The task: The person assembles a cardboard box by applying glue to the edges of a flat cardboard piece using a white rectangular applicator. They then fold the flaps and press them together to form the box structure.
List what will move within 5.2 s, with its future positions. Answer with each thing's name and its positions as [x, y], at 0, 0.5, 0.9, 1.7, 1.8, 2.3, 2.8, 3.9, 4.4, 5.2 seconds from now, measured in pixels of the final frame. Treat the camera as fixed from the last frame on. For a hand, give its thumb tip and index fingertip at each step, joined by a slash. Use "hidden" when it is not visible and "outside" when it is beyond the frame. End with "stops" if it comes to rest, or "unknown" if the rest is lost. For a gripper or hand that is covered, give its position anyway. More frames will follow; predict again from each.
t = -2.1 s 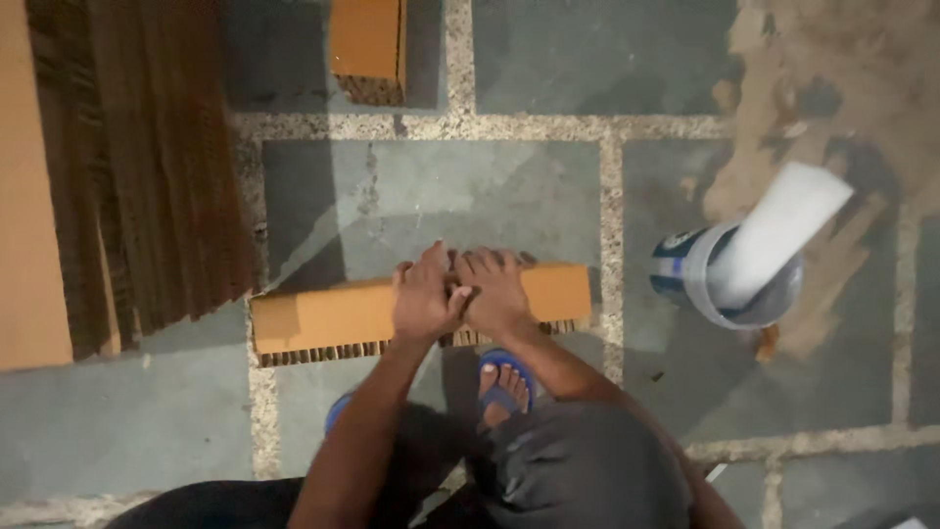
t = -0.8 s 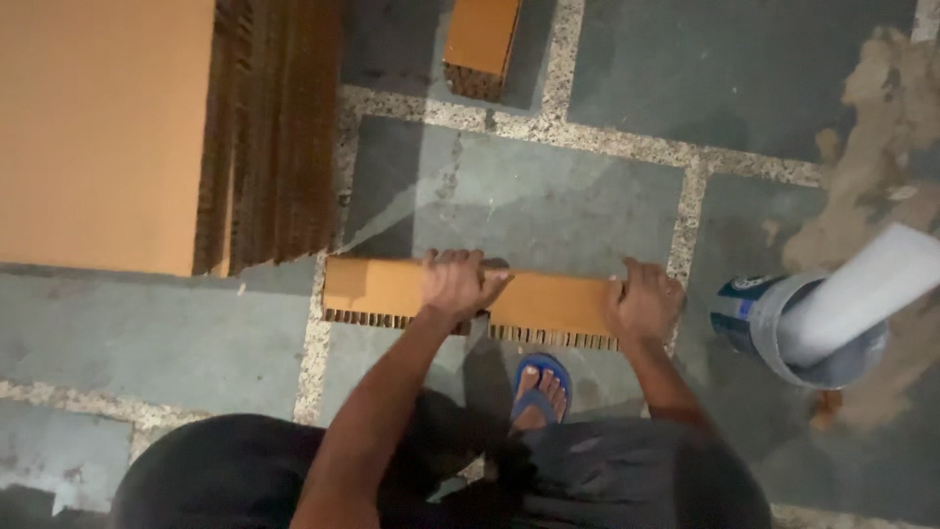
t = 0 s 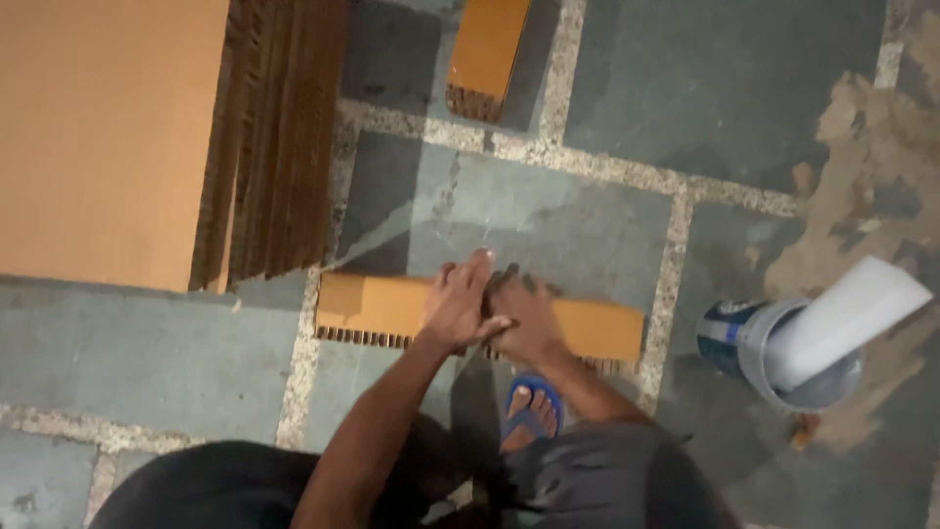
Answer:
left hand: [514, 322]/[487, 252] [501, 315]/[476, 255] [510, 316]/[486, 261] [506, 320]/[484, 262] [505, 318]/[480, 260] [499, 317]/[477, 259] [508, 317]/[484, 258] [520, 309]/[517, 292] stops
right hand: [486, 328]/[489, 296] [560, 311]/[574, 275] [591, 309]/[604, 280] [491, 321]/[493, 283] [503, 322]/[511, 282] [599, 314]/[618, 285] [492, 319]/[496, 284] [529, 307]/[541, 282] [607, 302]/[628, 275] [592, 310]/[612, 278]

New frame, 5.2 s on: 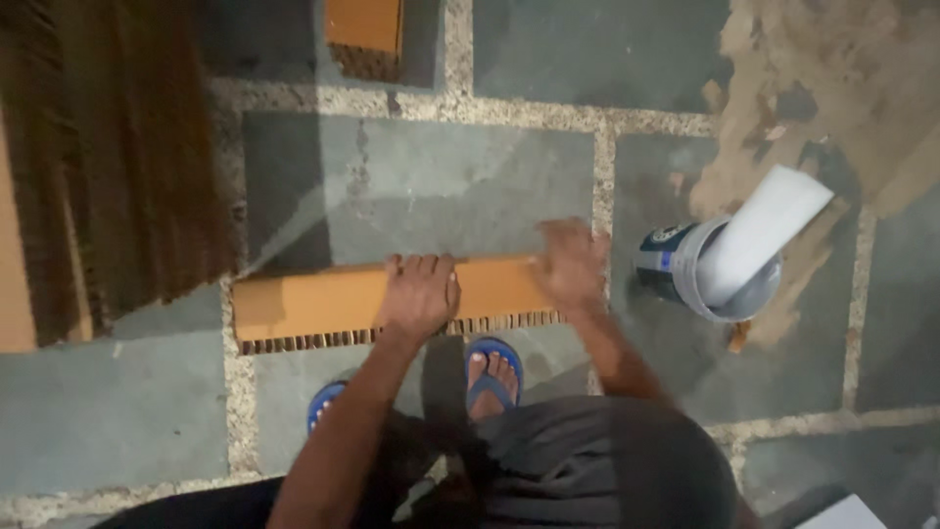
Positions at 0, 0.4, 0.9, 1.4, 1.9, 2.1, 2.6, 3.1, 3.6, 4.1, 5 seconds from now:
long notched honeycomb cardboard block: [414, 301] [409, 300] [413, 302] [453, 294] [537, 346] [552, 382] [547, 315] [430, 312] [427, 307] [417, 300] [452, 255]
white foam glue applicator: [762, 235] [762, 235] [762, 235] [762, 235] [762, 235] [762, 235] [762, 235] [762, 235] [762, 235] [762, 235] [803, 241]
left hand: [451, 278]/[448, 265] [457, 283]/[449, 266] [473, 292]/[455, 250] [500, 351]/[508, 252] [488, 381]/[483, 299] [489, 369]/[463, 297] [513, 377]/[566, 297] [483, 350]/[515, 292] [484, 340]/[514, 286] [448, 330]/[447, 257] [449, 296]/[432, 224]
right hand: [531, 265]/[545, 230] [467, 294]/[479, 277] [597, 251]/[617, 226] [640, 296]/[599, 271] [729, 460]/[686, 370] [706, 439]/[674, 343] [701, 352]/[716, 272] [603, 267]/[618, 241] [539, 259]/[552, 228] [621, 307]/[608, 293] [746, 249]/[791, 250]

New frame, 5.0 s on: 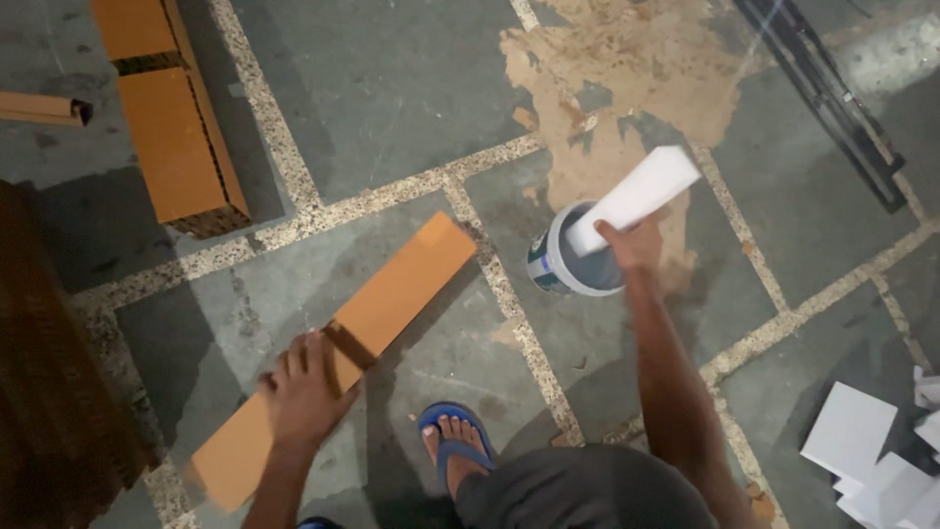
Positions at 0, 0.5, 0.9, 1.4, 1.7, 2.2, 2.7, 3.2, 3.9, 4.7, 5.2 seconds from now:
white foam glue applicator: [634, 200] [669, 222] [628, 228] [490, 185] [400, 289] [485, 174] [394, 238] [415, 330] [429, 246] [483, 245] [525, 207]
left hand: [360, 387]/[313, 331] [367, 380]/[321, 323] [369, 379]/[321, 326] [347, 400]/[296, 346] stops
right hand: [597, 225]/[634, 210] [655, 221]/[640, 220] [632, 227]/[612, 223] [455, 221]/[469, 204] [374, 324]/[369, 298] [450, 216]/[465, 196] [371, 285]/[374, 255] [403, 367]/[387, 334] [404, 289]/[401, 256] [455, 280]/[454, 252] [485, 233]/[506, 212]

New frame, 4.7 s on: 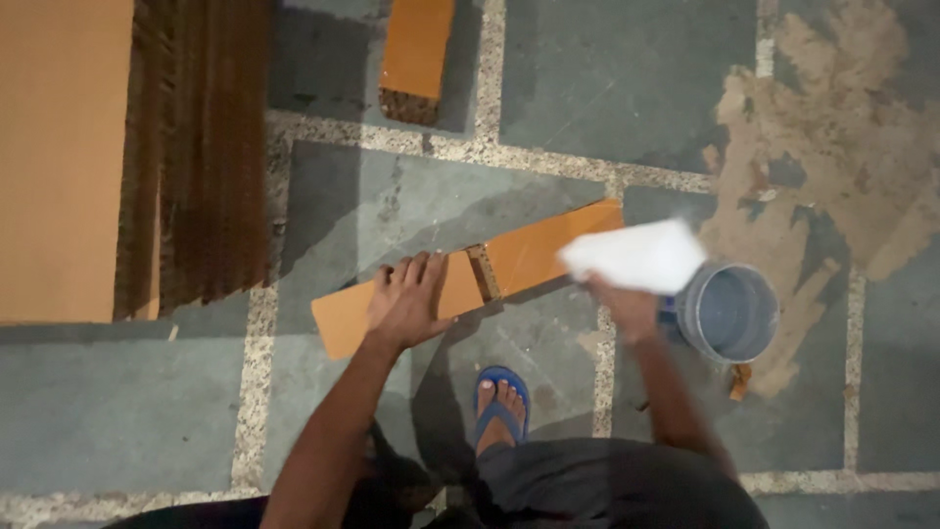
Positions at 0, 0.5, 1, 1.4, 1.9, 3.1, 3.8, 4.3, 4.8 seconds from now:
white foam glue applicator: [634, 256] [698, 242] [656, 194] [578, 261] [633, 275] [627, 258] [533, 259] [560, 268] [804, 342]
right hand: [591, 273]/[606, 247] [648, 247]/[675, 237] [610, 222]/[626, 202] [538, 285]/[557, 246] [612, 280]/[630, 257] [582, 272]/[595, 251] [507, 287]/[508, 257] [532, 300]/[539, 258] [740, 332]/[758, 324]

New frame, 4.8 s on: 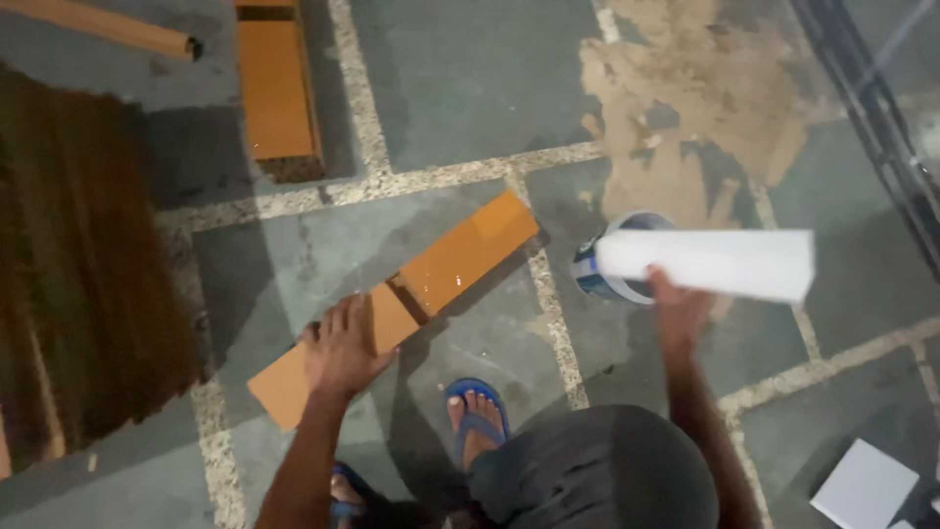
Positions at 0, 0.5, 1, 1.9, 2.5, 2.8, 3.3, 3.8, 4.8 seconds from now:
long notched honeycomb cardboard block: [401, 301] [405, 302] [414, 297] [457, 240] stops
white foam glue applicator: [708, 262] [707, 229] [700, 236] [513, 217] [423, 343] [496, 211] [405, 276] [452, 289] [471, 287]
left hand: [396, 351]/[360, 292] [388, 366]/[347, 301] [327, 413]/[267, 364] [409, 369]/[345, 324] [408, 366]/[355, 326] [402, 368]/[356, 326] [405, 373]/[357, 328] [403, 373]/[362, 330] [403, 373]/[353, 328]
right hand: [654, 272]/[668, 260] [677, 241]/[672, 243] [687, 234]/[670, 235] [481, 251]/[489, 233] [399, 381]/[393, 347] [464, 251]/[476, 230] [388, 316]/[384, 294] [427, 329]/[422, 290] [449, 313]/[446, 283]

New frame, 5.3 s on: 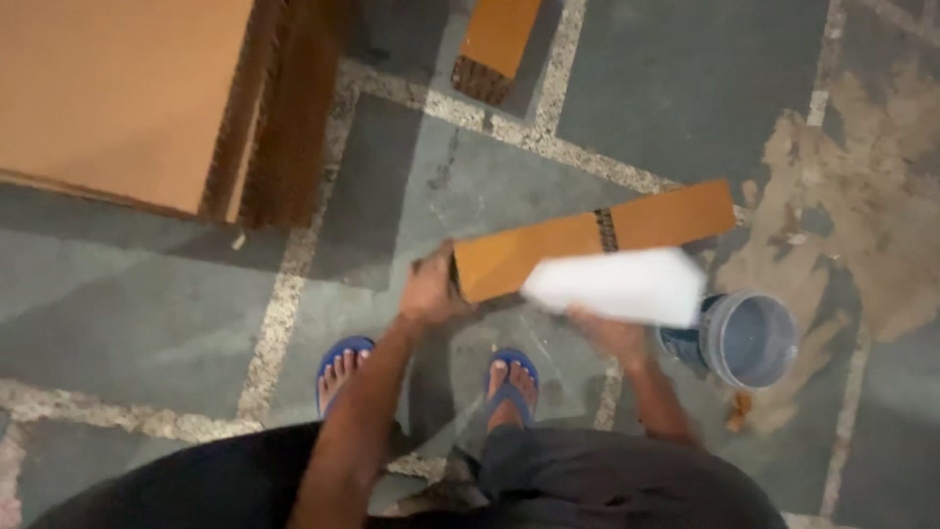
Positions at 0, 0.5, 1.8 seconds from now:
white foam glue applicator: [617, 285] [574, 285] [657, 202]
right hand: [572, 305]/[584, 275] [540, 302]/[549, 270] [606, 218]/[626, 208]

